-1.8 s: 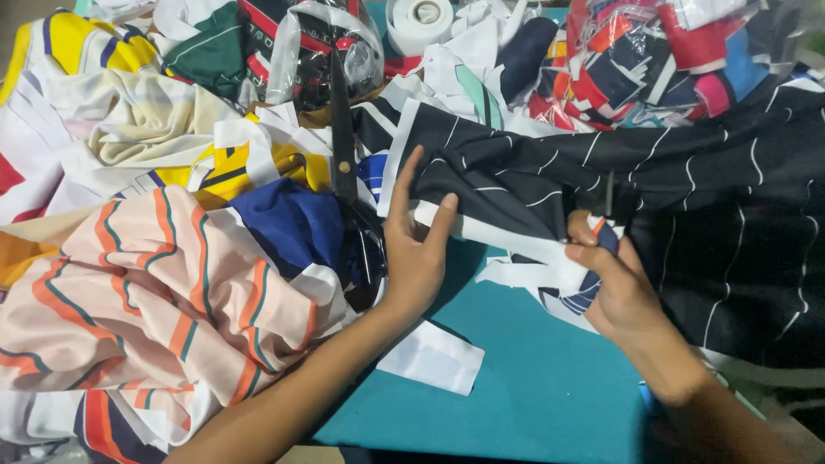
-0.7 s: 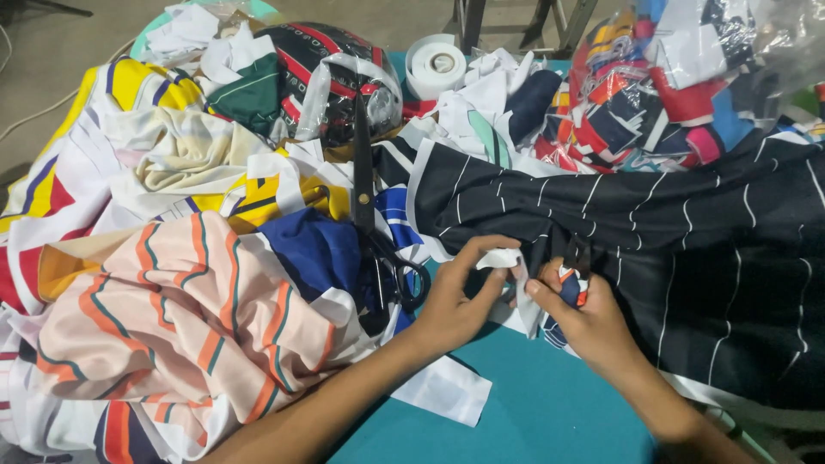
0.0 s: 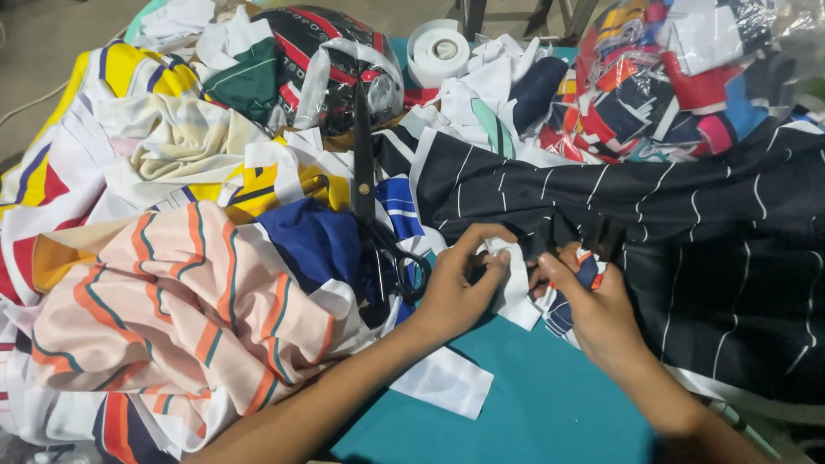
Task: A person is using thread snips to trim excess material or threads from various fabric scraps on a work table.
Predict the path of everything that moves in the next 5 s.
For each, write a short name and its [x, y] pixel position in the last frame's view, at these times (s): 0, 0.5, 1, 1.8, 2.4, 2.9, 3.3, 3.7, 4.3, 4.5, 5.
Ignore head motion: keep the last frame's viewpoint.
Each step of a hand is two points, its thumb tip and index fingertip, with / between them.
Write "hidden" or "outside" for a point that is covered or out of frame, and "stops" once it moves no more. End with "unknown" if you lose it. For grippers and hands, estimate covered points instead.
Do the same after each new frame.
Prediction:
thread snips with fabric-wrapped handle: [592, 262] [587, 253] [588, 252] [595, 256] [588, 260] [583, 258] [581, 258] [580, 260] [581, 263] [586, 261] [568, 266]
left hand: [505, 260]/[514, 244] [509, 254]/[510, 238] [506, 247]/[520, 237] [509, 255]/[526, 243] [515, 262]/[524, 247] [497, 256]/[520, 250] [517, 260]/[521, 232] [506, 254]/[521, 243] [502, 249]/[505, 227] [501, 249]/[500, 222] [517, 262]/[519, 243]
right hand: [539, 258]/[566, 276] [533, 252]/[566, 266] [540, 247]/[566, 263] [546, 251]/[574, 269] [544, 257]/[567, 272] [539, 258]/[562, 273] [536, 259]/[556, 274] [530, 265]/[556, 276] [543, 262]/[532, 238] [547, 258]/[537, 235] [528, 273]/[523, 247]

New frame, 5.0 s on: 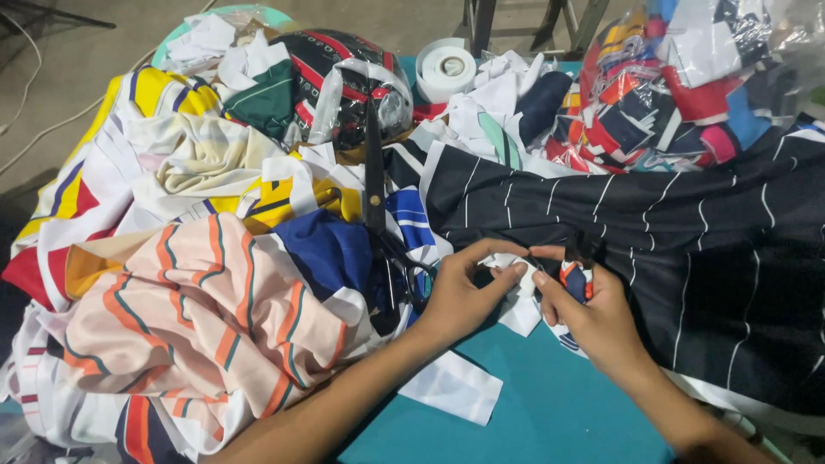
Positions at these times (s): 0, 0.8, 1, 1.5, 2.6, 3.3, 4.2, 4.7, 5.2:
thread snips with fabric-wrapped handle: [576, 272] [576, 270] [572, 271] [572, 274] [585, 270] [587, 264] [573, 285] [556, 285] [557, 293]
left hand: [525, 267]/[527, 249] [521, 264]/[525, 250] [521, 267]/[531, 251] [508, 255]/[514, 243] [527, 267]/[529, 253] [525, 267]/[526, 255] [510, 253]/[511, 236] [513, 254]/[508, 220] [520, 268]/[517, 227]
right hand: [537, 278]/[532, 253] [534, 282]/[532, 254] [533, 285]/[533, 254] [532, 283]/[528, 257] [544, 270]/[540, 254] [547, 262]/[542, 249] [557, 285]/[533, 271] [561, 282]/[526, 273] [557, 276]/[527, 282]

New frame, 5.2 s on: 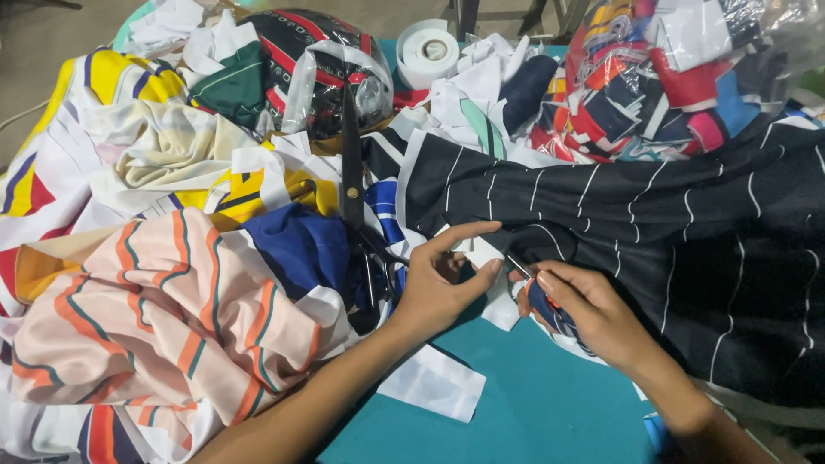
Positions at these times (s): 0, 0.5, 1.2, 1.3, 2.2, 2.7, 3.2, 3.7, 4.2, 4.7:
left hand: [500, 263]/[497, 221] [513, 281]/[516, 231] [512, 283]/[511, 227] [507, 286]/[507, 229] [509, 286]/[508, 225] [509, 287]/[510, 224] [509, 287]/[510, 221] [509, 295]/[513, 228] stops
right hand: [538, 270]/[508, 277] [534, 275]/[512, 284] [531, 276]/[511, 286] [532, 275]/[512, 286] [527, 275]/[511, 288] [530, 274]/[518, 291] stops

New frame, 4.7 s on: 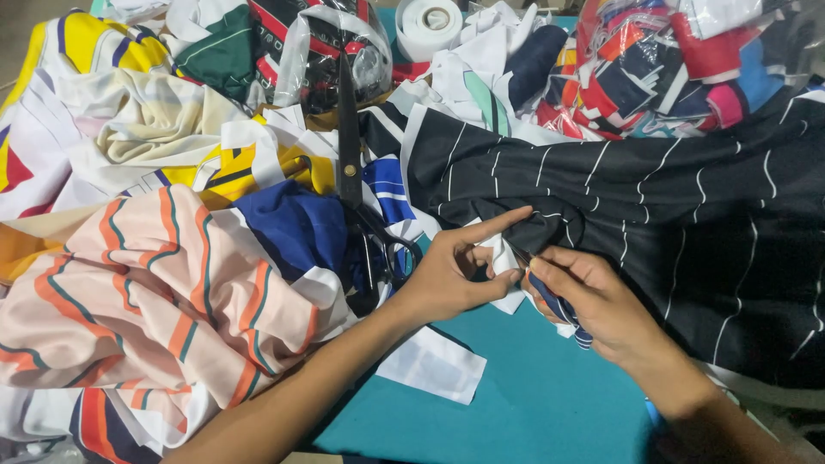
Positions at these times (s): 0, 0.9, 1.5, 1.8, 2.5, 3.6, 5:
thread snips with fabric-wrapped handle: [536, 276] [564, 259] [595, 251] [558, 277] [562, 245] [548, 277] [566, 259]
left hand: [512, 283]/[520, 216] [504, 250]/[502, 222] [481, 218]/[454, 166] [492, 236]/[453, 165] [485, 237]/[477, 181] [478, 215]/[474, 182] [504, 240]/[508, 214]
right hand: [533, 262]/[525, 281] [532, 266]/[528, 258] [558, 246]/[560, 248] [523, 284]/[518, 278] [535, 239]/[523, 229] [517, 285]/[532, 276] [532, 265]/[528, 257]

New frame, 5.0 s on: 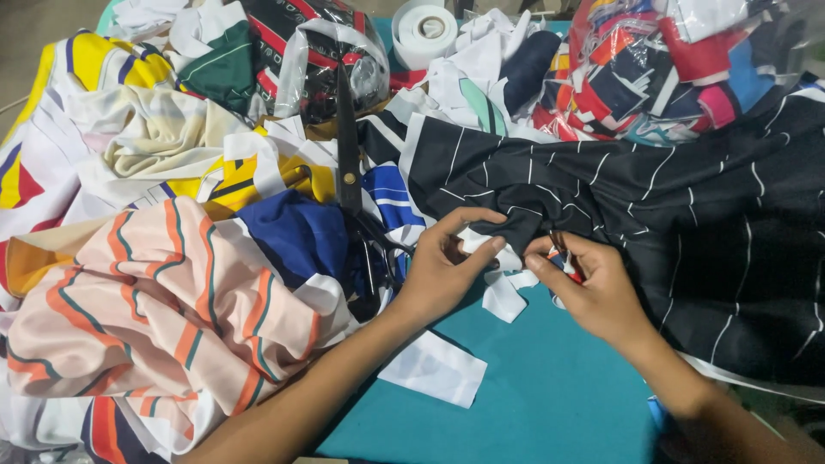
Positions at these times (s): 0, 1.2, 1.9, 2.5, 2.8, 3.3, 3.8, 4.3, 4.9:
thread snips with fabric-wrapped handle: [565, 259] [576, 246] [573, 251] [551, 266] [548, 269] [548, 272] stops
left hand: [502, 241]/[505, 216] [503, 243]/[508, 216] [520, 247]/[524, 230] [508, 249]/[505, 209] [516, 259]/[520, 216] [518, 261]/[522, 208] [519, 263]/[523, 208] [522, 266]/[526, 210] [527, 271]/[533, 213]
right hand: [531, 265]/[527, 258] [535, 261]/[544, 256] [536, 251]/[538, 248] [539, 274]/[528, 257] [537, 274]/[529, 261] [541, 273]/[535, 264] [542, 274]/[532, 273] stops

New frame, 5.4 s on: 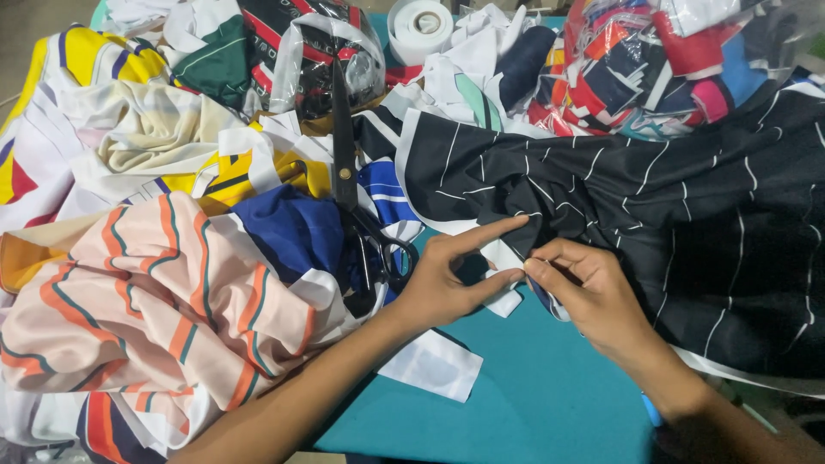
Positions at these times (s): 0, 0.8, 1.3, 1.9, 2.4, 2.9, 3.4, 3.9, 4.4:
thread snips with fabric-wrapped handle: [544, 273] [546, 269] [550, 270] [546, 278] [551, 253] [593, 243] [553, 252] [536, 272] [537, 272]
left hand: [521, 269]/[529, 210] [516, 274]/[513, 207] [488, 237]/[501, 195] [475, 227]/[504, 204] [498, 248]/[525, 207] [481, 222]/[479, 178] [506, 247]/[500, 200] [503, 250]/[502, 197] [514, 259]/[518, 214]
right hand: [530, 264]/[527, 274] [532, 262]/[525, 268] [543, 273]/[516, 261] [527, 276]/[511, 268] [523, 268]/[521, 262] [556, 245]/[564, 251] [534, 260]/[520, 255] [538, 262]/[523, 287] [537, 255]/[522, 283]

